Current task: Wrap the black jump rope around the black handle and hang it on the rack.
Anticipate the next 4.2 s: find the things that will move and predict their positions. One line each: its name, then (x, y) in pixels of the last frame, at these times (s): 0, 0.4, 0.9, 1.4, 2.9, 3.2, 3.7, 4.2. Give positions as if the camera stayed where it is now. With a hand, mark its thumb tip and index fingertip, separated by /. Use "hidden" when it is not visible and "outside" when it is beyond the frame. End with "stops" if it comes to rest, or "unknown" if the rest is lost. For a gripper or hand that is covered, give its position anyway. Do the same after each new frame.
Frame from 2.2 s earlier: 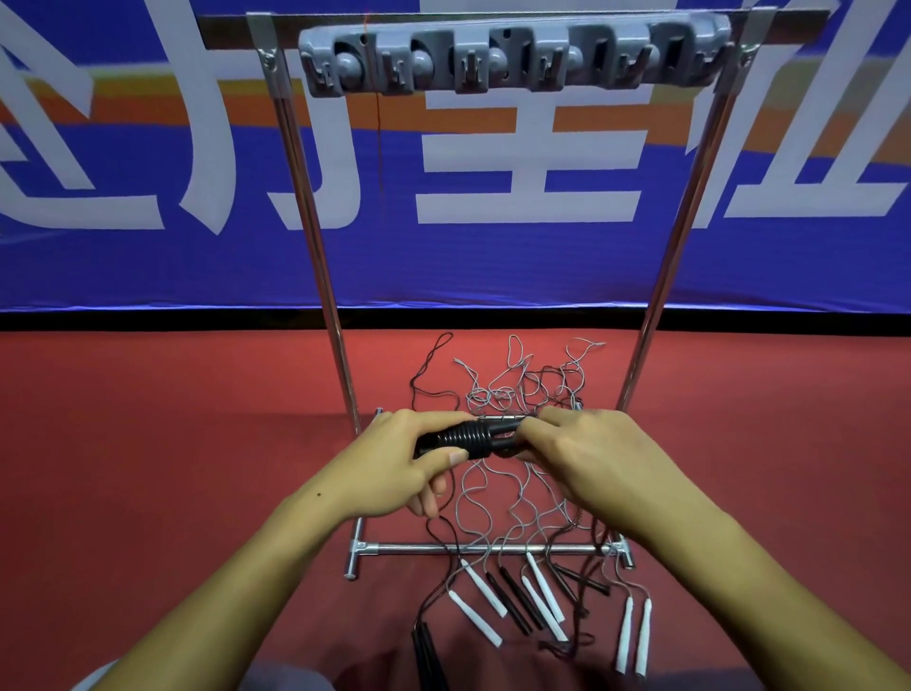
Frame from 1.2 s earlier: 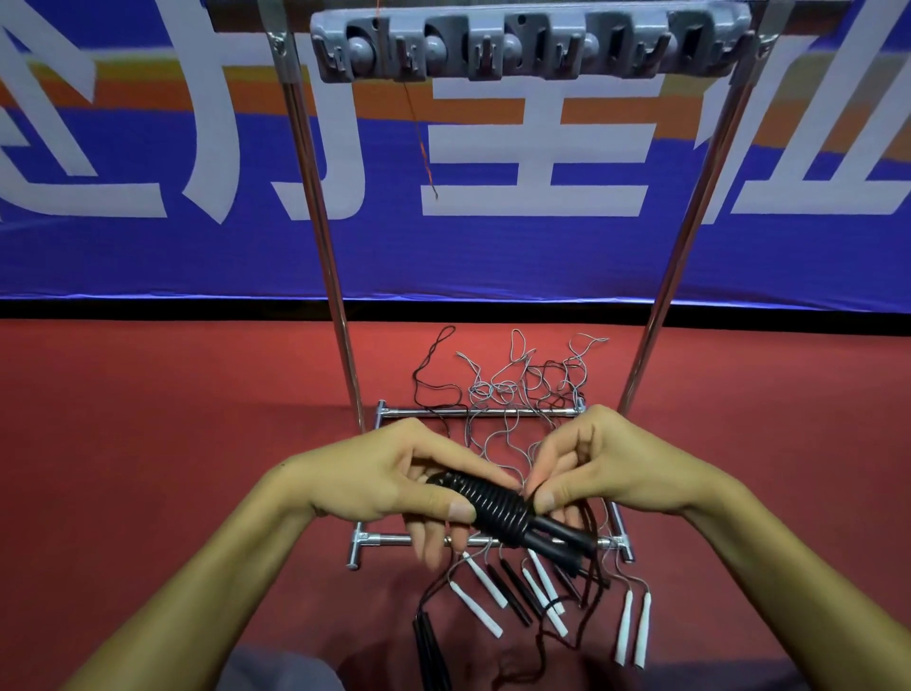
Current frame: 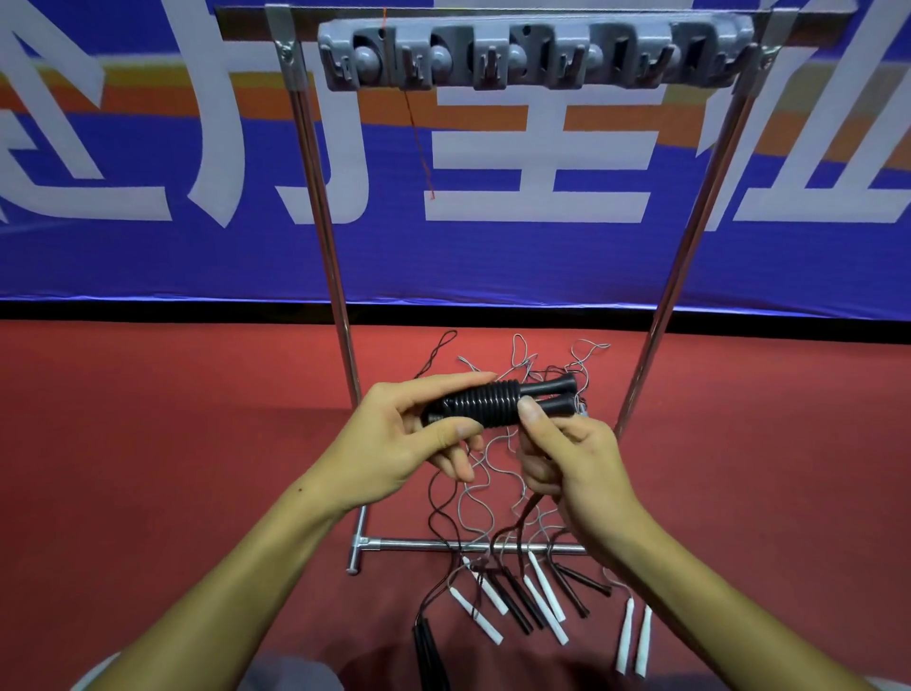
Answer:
black jump rope with black handles: (498, 403) (490, 417) (488, 405) (486, 405) (481, 450) (494, 494) (495, 485) (508, 465)
left hand: (471, 426)/(487, 374) (475, 450)/(505, 387) (467, 423)/(491, 373) (467, 421)/(488, 372) (455, 460)/(490, 430) (466, 500)/(511, 466) (462, 498)/(504, 442) (467, 475)/(506, 429)
right hand: (521, 405)/(545, 459) (511, 406)/(538, 472) (528, 427)/(524, 441) (546, 437)/(563, 440) (514, 462)/(531, 442) (524, 507)/(537, 489) (528, 472)/(528, 462) (545, 446)/(552, 450)

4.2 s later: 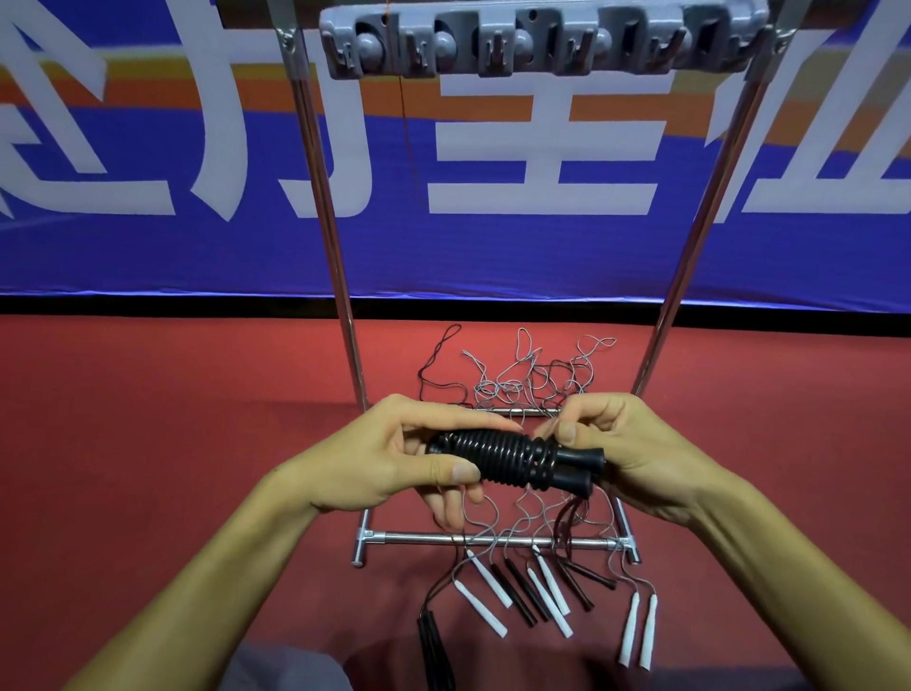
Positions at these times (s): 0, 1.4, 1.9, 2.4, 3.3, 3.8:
black jump rope with black handles: (514, 459) (498, 420) (487, 383) (511, 402) (494, 442) (507, 479)
left hand: (473, 469)/(512, 422) (489, 459)/(517, 381) (468, 398)/(487, 359) (496, 415)/(516, 378) (472, 447)/(507, 420) (475, 483)/(515, 449)
right hand: (552, 439)/(558, 444) (515, 423)/(535, 465) (524, 417)/(530, 419) (552, 437)/(569, 456) (529, 452)/(538, 442) (544, 470)/(547, 459)

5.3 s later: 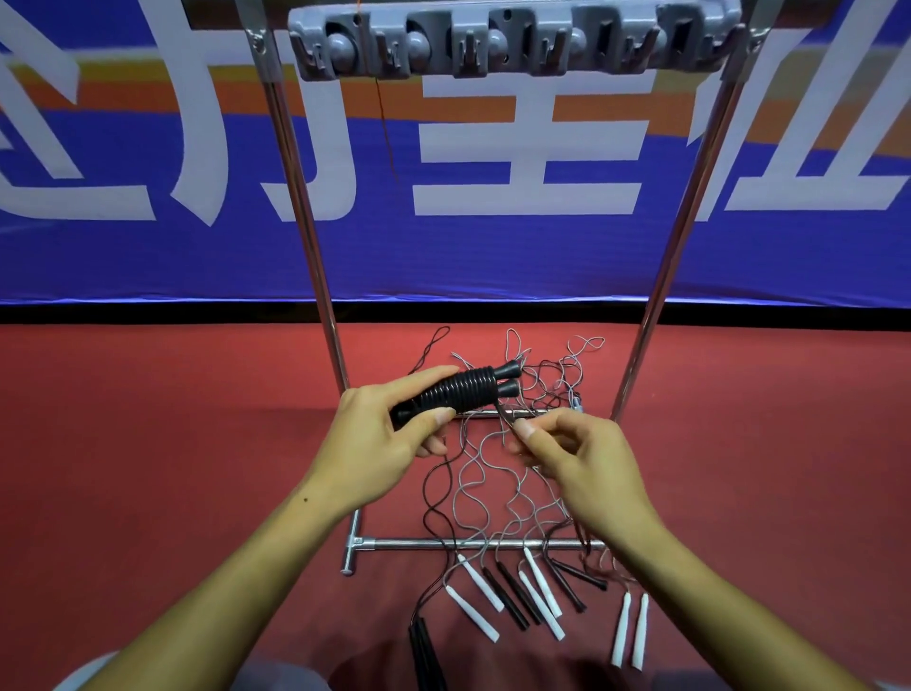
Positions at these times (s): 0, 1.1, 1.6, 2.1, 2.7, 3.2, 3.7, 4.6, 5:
black jump rope with black handles: (460, 393) (467, 432) (465, 460) (479, 501) (497, 427) (491, 401) (480, 404) (493, 447) (484, 474)
left hand: (440, 413)/(456, 370) (446, 440)/(474, 407) (444, 464)/(478, 434) (444, 501)/(485, 472) (454, 445)/(488, 405) (469, 426)/(483, 376) (459, 422)/(477, 379) (475, 455)/(500, 416) (461, 475)/(491, 454)
right hand: (524, 422)/(521, 443) (525, 458)/(552, 448) (519, 465)/(524, 450) (531, 485)/(532, 484) (555, 395)/(547, 411) (532, 409)/(518, 401) (532, 421)/(523, 427) (532, 459)/(555, 485) (531, 502)/(542, 478)

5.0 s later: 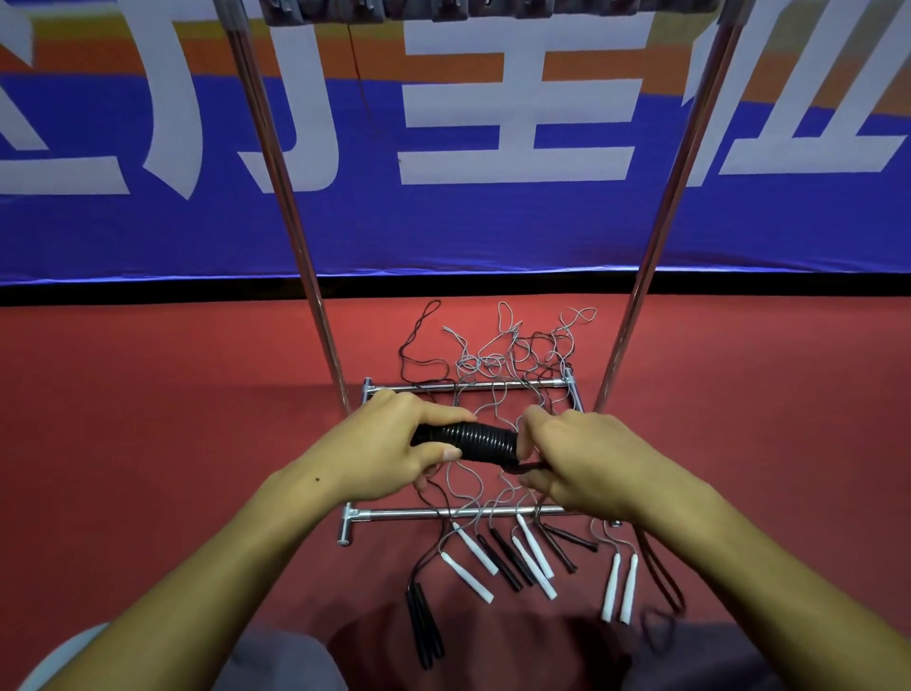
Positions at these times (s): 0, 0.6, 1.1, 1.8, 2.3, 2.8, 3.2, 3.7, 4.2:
black jump rope with black handles: (473, 442) (456, 490) (459, 505) (489, 391) (485, 366) (483, 383) (483, 392) (463, 456) (489, 497)
left hand: (450, 444)/(480, 422) (430, 486)/(470, 465) (420, 492)/(467, 471) (452, 409)/(477, 369) (468, 389)/(478, 342) (467, 397)/(485, 356) (469, 404)/(484, 365) (444, 457)/(472, 434) (446, 487)/(495, 459)
right hand: (521, 469)/(531, 445) (495, 502)/(504, 483) (515, 490)/(504, 486) (527, 381)/(504, 375) (526, 358)/(530, 403) (517, 399)/(507, 421) (528, 424)/(536, 420) (492, 473)/(519, 439) (493, 472)/(510, 458)

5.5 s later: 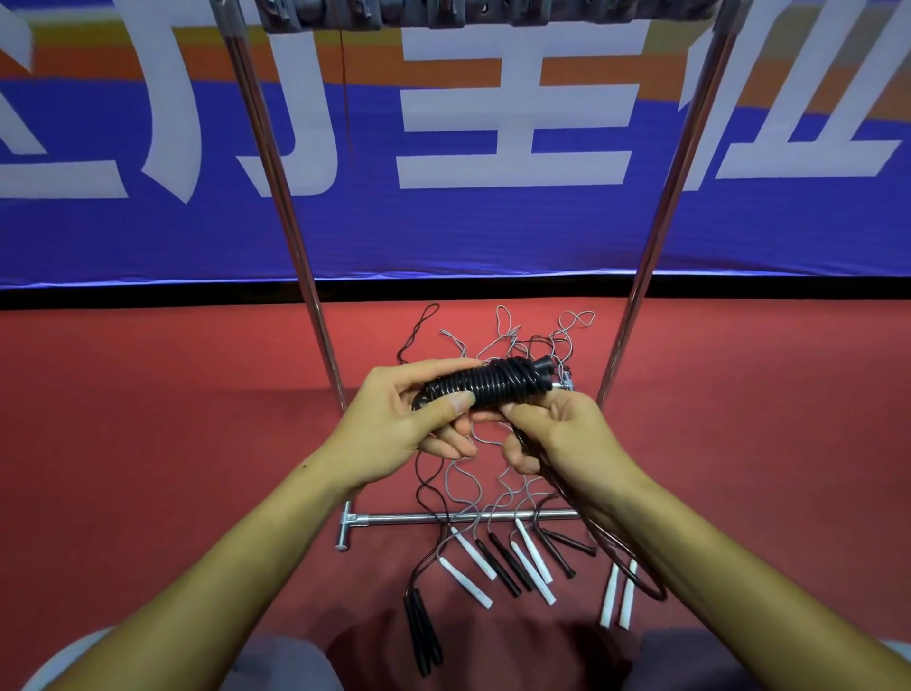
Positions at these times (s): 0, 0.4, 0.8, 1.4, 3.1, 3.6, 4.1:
black jump rope with black handles: (484, 385) (480, 396) (482, 389) (468, 418) (484, 530) (493, 490) (490, 405)
left hand: (463, 401)/(479, 366) (461, 410)/(479, 372) (463, 404)/(476, 365) (447, 423)/(467, 395) (443, 507)/(459, 476) unknown
right hand: (501, 412)/(483, 405) (507, 424)/(500, 436) (512, 432)/(520, 446) (500, 440)/(525, 426) (474, 481)/(488, 472) (513, 447)/(493, 445) (502, 399)/(506, 405)

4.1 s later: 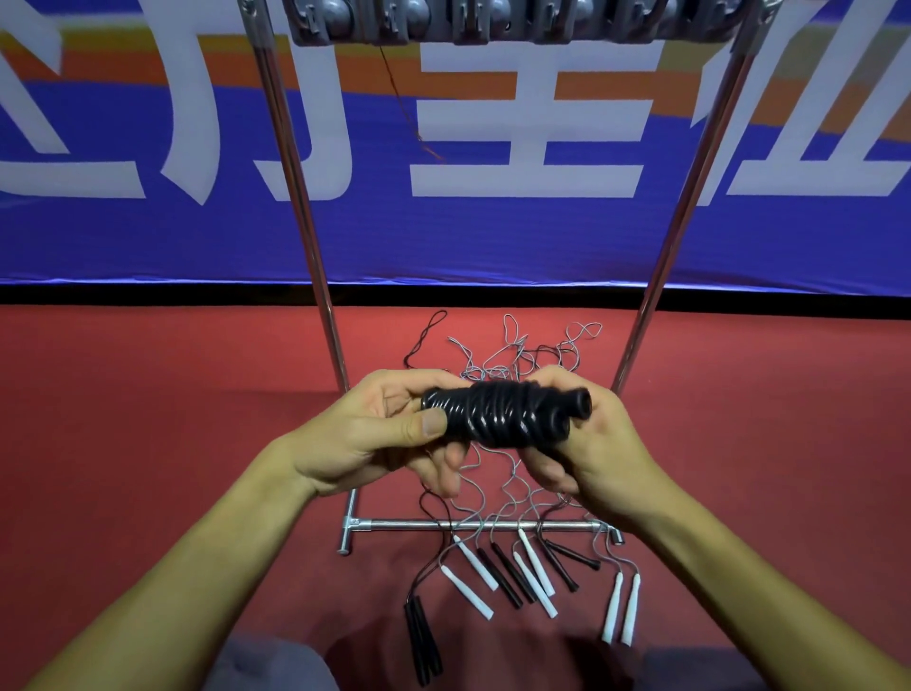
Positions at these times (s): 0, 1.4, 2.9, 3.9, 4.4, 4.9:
black jump rope with black handles: (504, 413) (478, 395) (516, 430) (516, 431) (514, 444) (531, 450)
left hand: (457, 419)/(483, 405) (464, 398)/(464, 416) (498, 399)/(487, 373) (490, 391)/(490, 366) (500, 402)/(508, 374) (526, 436)/(508, 372)
right hand: (516, 408)/(520, 413) (487, 445)/(478, 416) (522, 380)/(528, 366) (515, 382)/(509, 366) (519, 395)/(529, 378) (520, 375)/(510, 374)

